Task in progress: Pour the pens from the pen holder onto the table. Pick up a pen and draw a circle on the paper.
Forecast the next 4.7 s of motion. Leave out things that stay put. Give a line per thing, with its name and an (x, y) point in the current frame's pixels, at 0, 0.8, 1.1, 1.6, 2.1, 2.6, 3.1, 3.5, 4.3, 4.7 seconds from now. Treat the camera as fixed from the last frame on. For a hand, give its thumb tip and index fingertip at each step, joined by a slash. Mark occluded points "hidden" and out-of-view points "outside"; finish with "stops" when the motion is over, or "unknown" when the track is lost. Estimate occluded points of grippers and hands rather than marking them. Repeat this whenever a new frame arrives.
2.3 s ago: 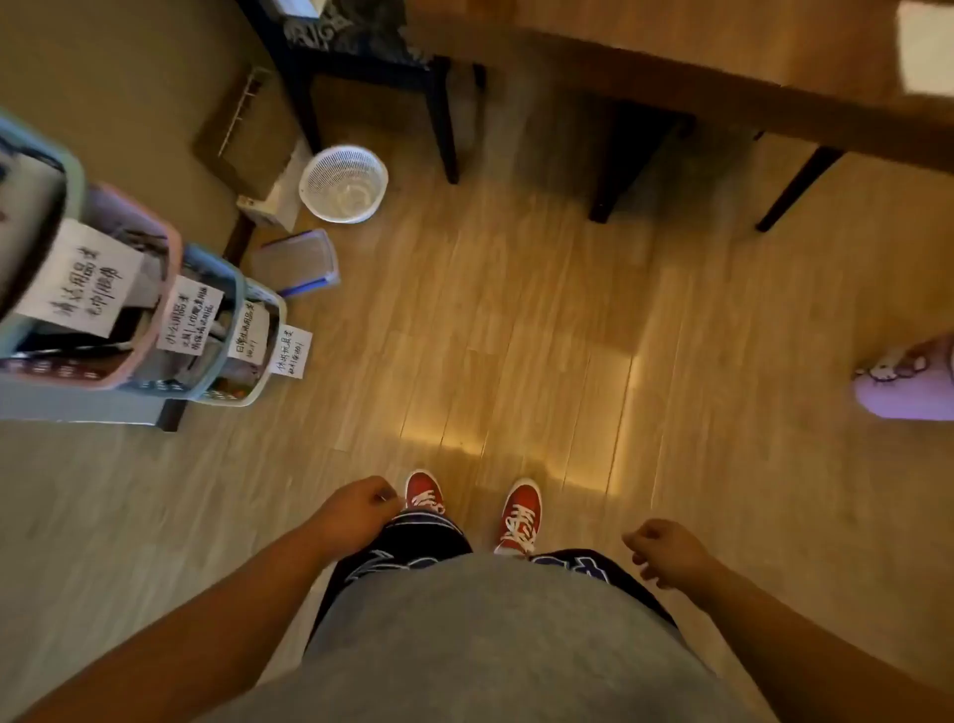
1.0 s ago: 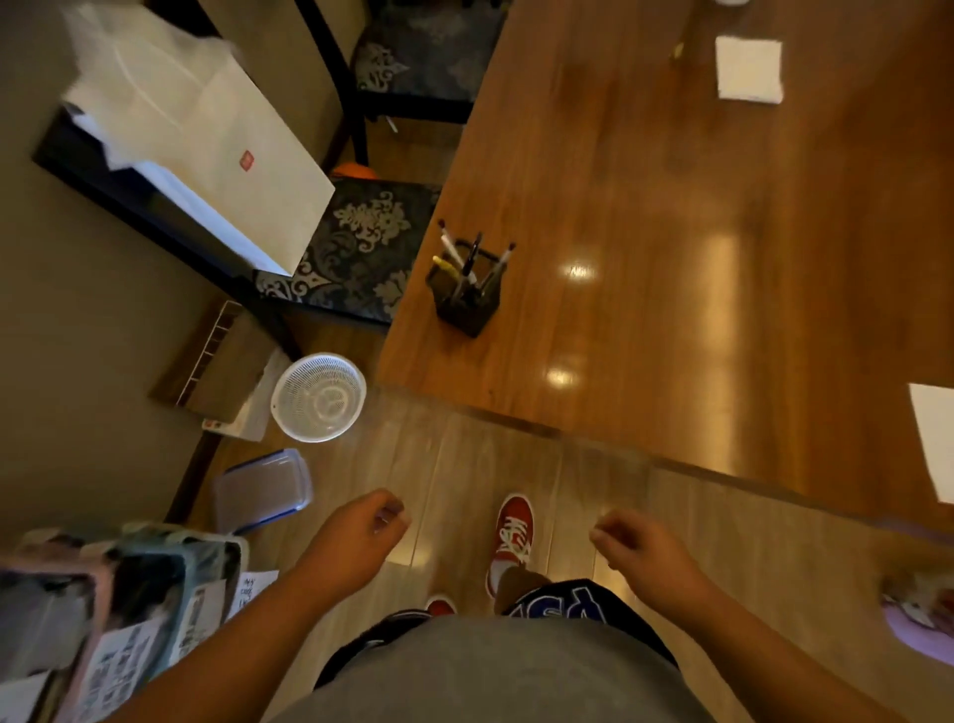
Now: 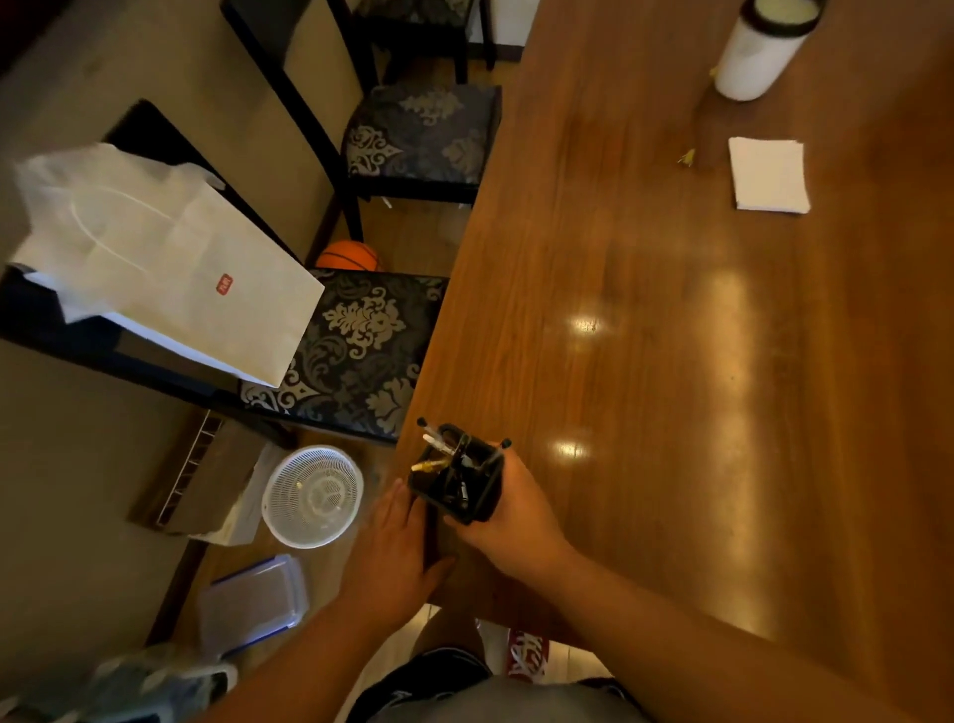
black mesh pen holder: (458, 477) (634, 456) (646, 460) (647, 449) (661, 465) (675, 507) (506, 474) (483, 483) (468, 486) (468, 486)
bunch of assorted pens: (444, 456) (626, 419) (630, 407) (629, 393) (622, 384) (626, 391) stops
clear pen with black grip: hidden (654, 417) (661, 402) (659, 396) (658, 390) (690, 399) (690, 399) (690, 399) (698, 393) (721, 437)
black pen: hidden hidden hidden hidden (605, 398) (610, 426) stops
left hand: (456, 553)/(430, 473) (545, 480)/(545, 413) (548, 473)/(553, 408) (542, 470)/(550, 410) (535, 468)/(543, 414) (507, 492)/(509, 438) (448, 570)/(431, 508) (440, 577)/(423, 525) (621, 547)/(624, 473) (631, 552)/(629, 493)
right hand: (445, 515)/(465, 454) (607, 469)/(653, 430) (616, 448)/(665, 434) (620, 427)/(677, 413) (627, 434)/(681, 430) (640, 478)/(698, 467) (504, 523)/(519, 443) (486, 534)/(493, 458) (700, 407)/(709, 417) (706, 456)/(719, 473)

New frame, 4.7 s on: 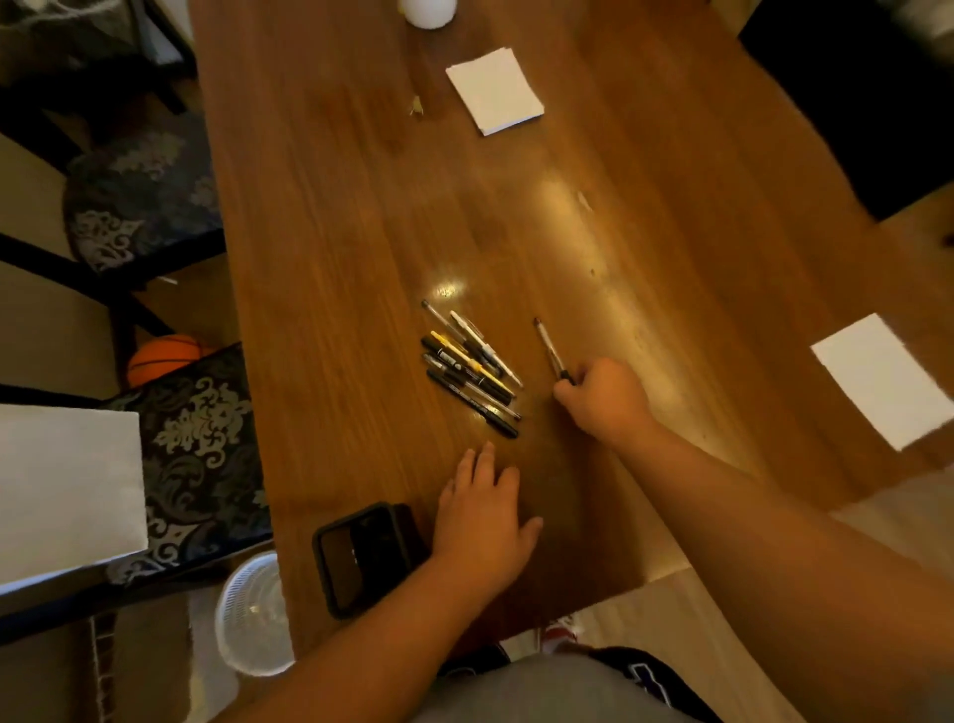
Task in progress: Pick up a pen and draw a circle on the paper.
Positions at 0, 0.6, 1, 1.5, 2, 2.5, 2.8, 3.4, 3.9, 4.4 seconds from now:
clear pen with black grip: (559, 362) outside outside outside outside outside outside (900, 317) (891, 309) (907, 308)
clear and black pen cap: hidden (887, 595) outside outside outside outside (901, 378) (917, 406) stops
left hand: (539, 512)/(515, 457) (809, 591)/(778, 559) outside outside outside outside (920, 378)/(900, 390) (925, 407)/(884, 400) (920, 406)/(882, 403) (916, 405)/(879, 401)
right hand: (559, 384)/(575, 394) (919, 596)/(938, 605) outside outside outside outside outside (860, 332)/(874, 328) (853, 325)/(868, 321) (868, 325)/(880, 320)

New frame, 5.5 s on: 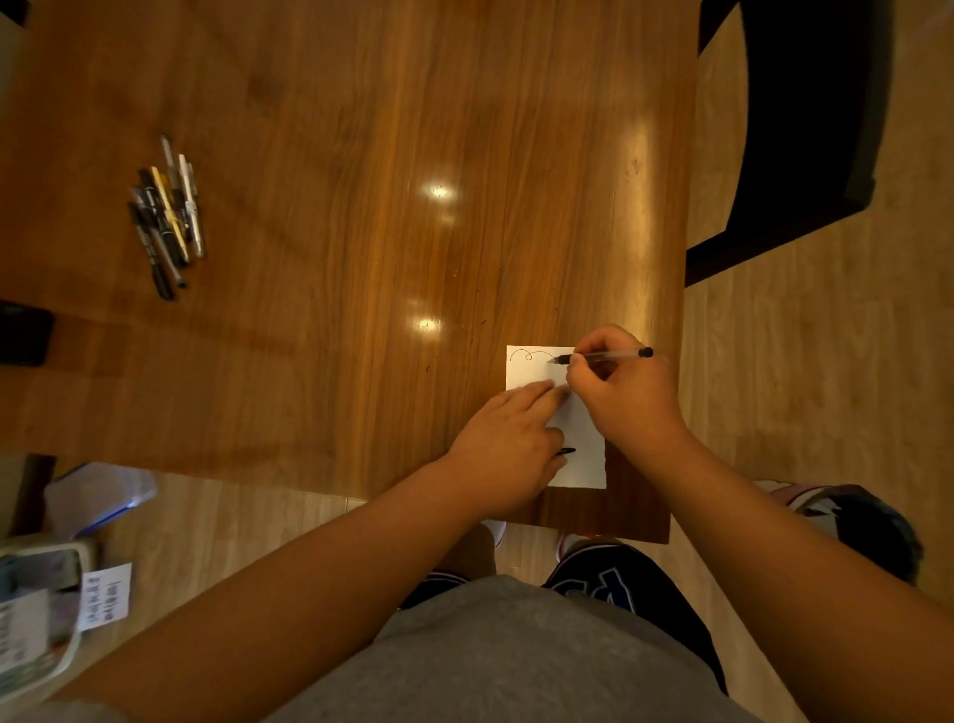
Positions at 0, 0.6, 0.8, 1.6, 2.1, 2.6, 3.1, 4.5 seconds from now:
clear pen with black grip: (601, 356) (623, 353) (631, 359) (642, 357) (644, 356) (687, 354) (785, 385) (613, 280)
clear and black pen cap: (565, 452) (571, 450) (574, 446) (580, 446) (582, 445) (587, 443) (616, 403) (586, 329)
left hand: (570, 451)/(558, 434) (576, 453)/(564, 438) (578, 449)/(568, 433) (583, 449)/(569, 434) (586, 449)/(573, 433) (589, 444)/(577, 423) (625, 416)/(623, 405) (566, 414)/(559, 366)
right hand: (570, 355)/(573, 353) (595, 350)/(596, 347) (599, 356)/(602, 352) (611, 353)/(611, 350) (611, 349)/(613, 348) (651, 347)/(649, 348) (734, 376)/(737, 392) (595, 267)/(601, 296)

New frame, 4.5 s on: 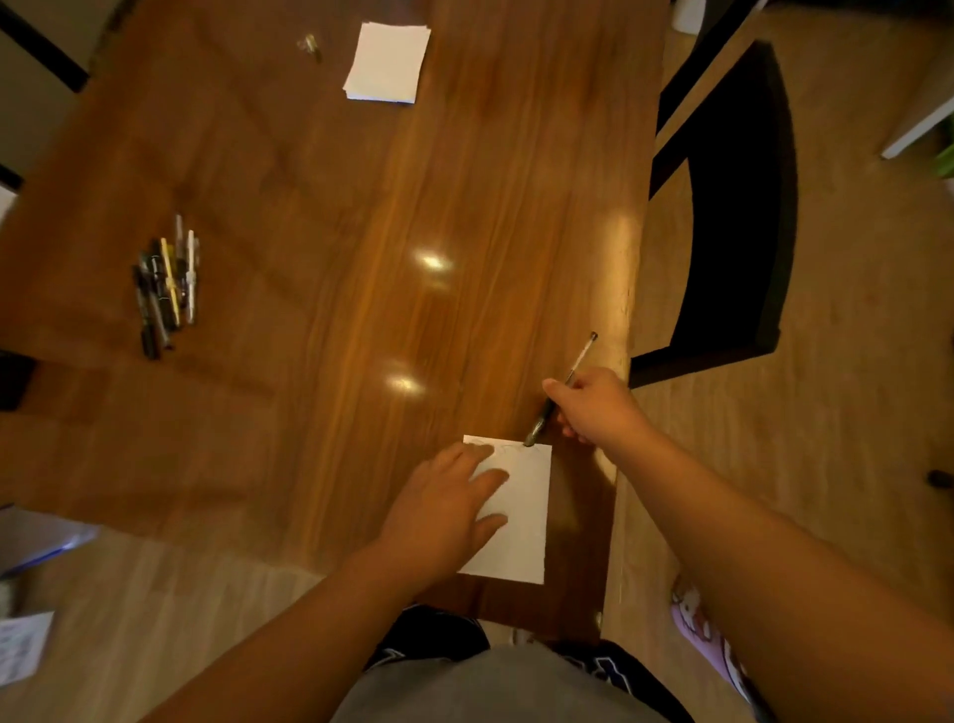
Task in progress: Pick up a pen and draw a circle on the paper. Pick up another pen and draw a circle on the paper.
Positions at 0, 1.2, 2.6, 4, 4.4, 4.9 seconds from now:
black pen: (145, 313) (145, 313) (122, 303) (171, 513) (332, 558) (546, 550)
clear and black pen cap: (537, 428) (565, 427) stops
black pen cap: (151, 343) (151, 343) hidden (107, 519) (261, 556) (484, 562)
left hand: (509, 510)/(508, 462) (443, 602)/(439, 587) (115, 438)/(106, 375) (116, 530)/(134, 519) (281, 569)/(280, 575) (492, 586)/(491, 567)
right hand: (548, 374)/(552, 400) (542, 564)/(554, 579) (110, 325)/(136, 318) (154, 500)/(143, 508) (316, 536)/(309, 554) (527, 527)/(523, 548)

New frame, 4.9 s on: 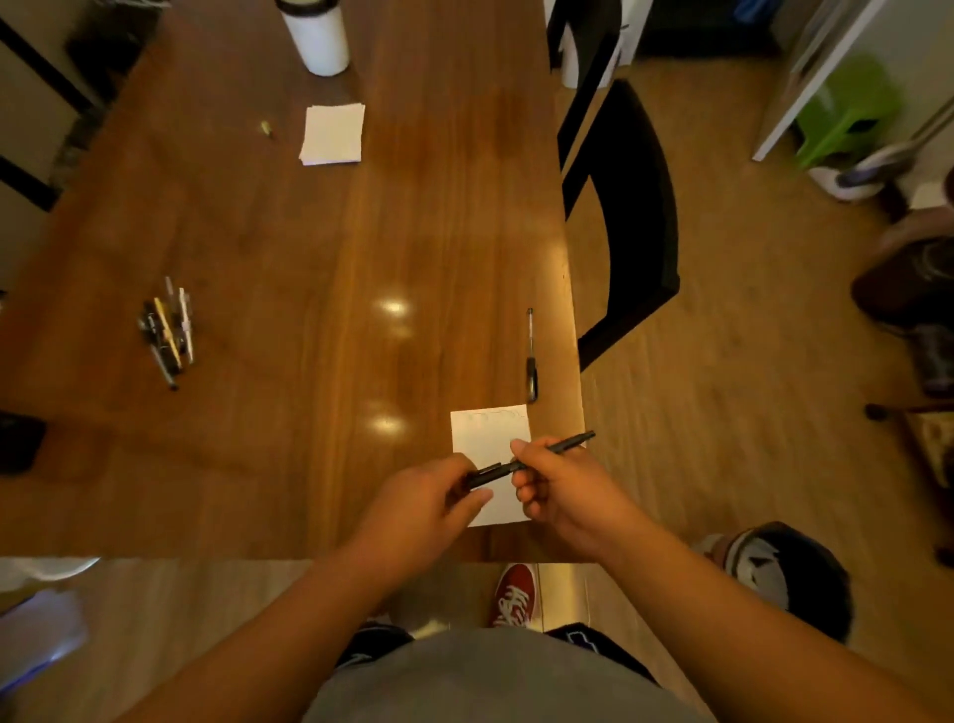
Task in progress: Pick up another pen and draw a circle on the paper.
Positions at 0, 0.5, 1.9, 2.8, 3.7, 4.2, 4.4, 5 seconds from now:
black pen: (529, 459) (535, 438) (469, 405) (482, 409) (510, 408) (509, 401) (517, 400) (519, 405)
black pen cap: (481, 477) (493, 460) (478, 494) (483, 497) (491, 496) (492, 495) (495, 494) (499, 492)
left hand: (492, 492)/(488, 482) (497, 467)/(480, 458) (487, 502)/(485, 483) (493, 507)/(489, 486) (500, 507)/(494, 484) (501, 506)/(495, 484) stops
right hand: (510, 442)/(511, 461) (505, 432)/(508, 448) (473, 423)/(474, 419) (486, 427)/(487, 422) (509, 423)/(511, 418) (509, 414)/(511, 412) (516, 412)/(518, 410) (517, 419)/(517, 416)

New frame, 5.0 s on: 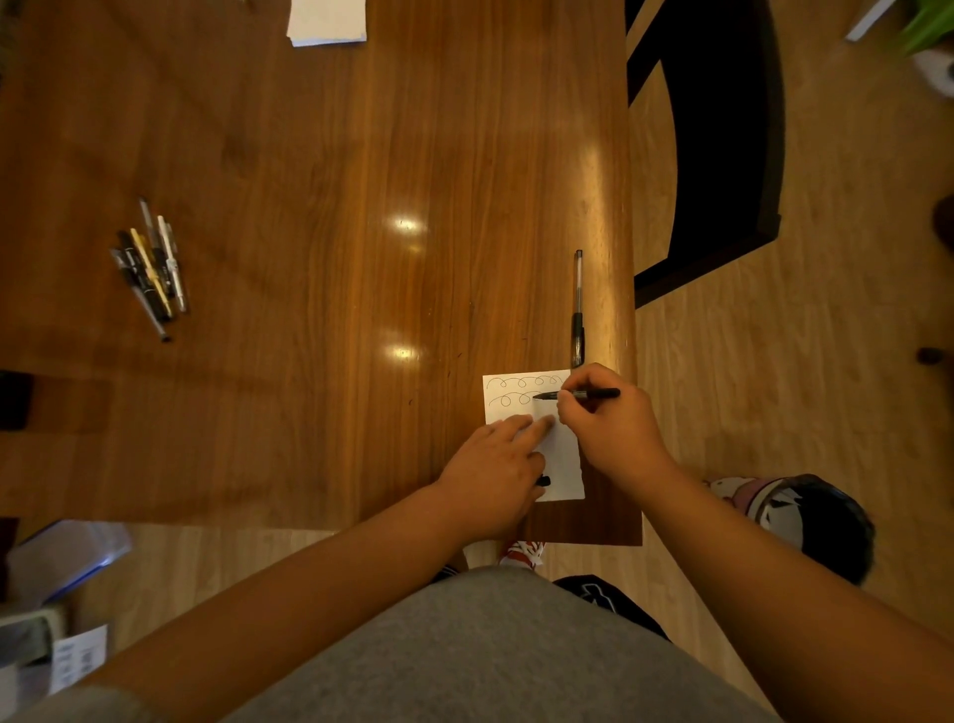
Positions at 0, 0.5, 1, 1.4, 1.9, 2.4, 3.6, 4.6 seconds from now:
black pen: (577, 394) (602, 393) (603, 388) (630, 394) (682, 442) (655, 462) (551, 309) (558, 310)
black pen cap: (543, 480) (548, 478) (551, 478) (550, 477) (564, 463) (589, 488) (549, 355) hidden
left hand: (547, 483)/(538, 454) (550, 482)/(539, 456) (554, 481)/(543, 455) (555, 479)/(542, 454) (577, 472)/(557, 459) (607, 494)/(584, 470) (470, 445)/(458, 375) (462, 443)/(455, 380)
right hand: (563, 393)/(564, 390) (584, 390)/(585, 388) (583, 384)/(586, 385) (609, 389)/(608, 391) (657, 430)/(656, 447) (642, 456)/(634, 470) (535, 298)/(552, 317) (546, 330)/(561, 345)

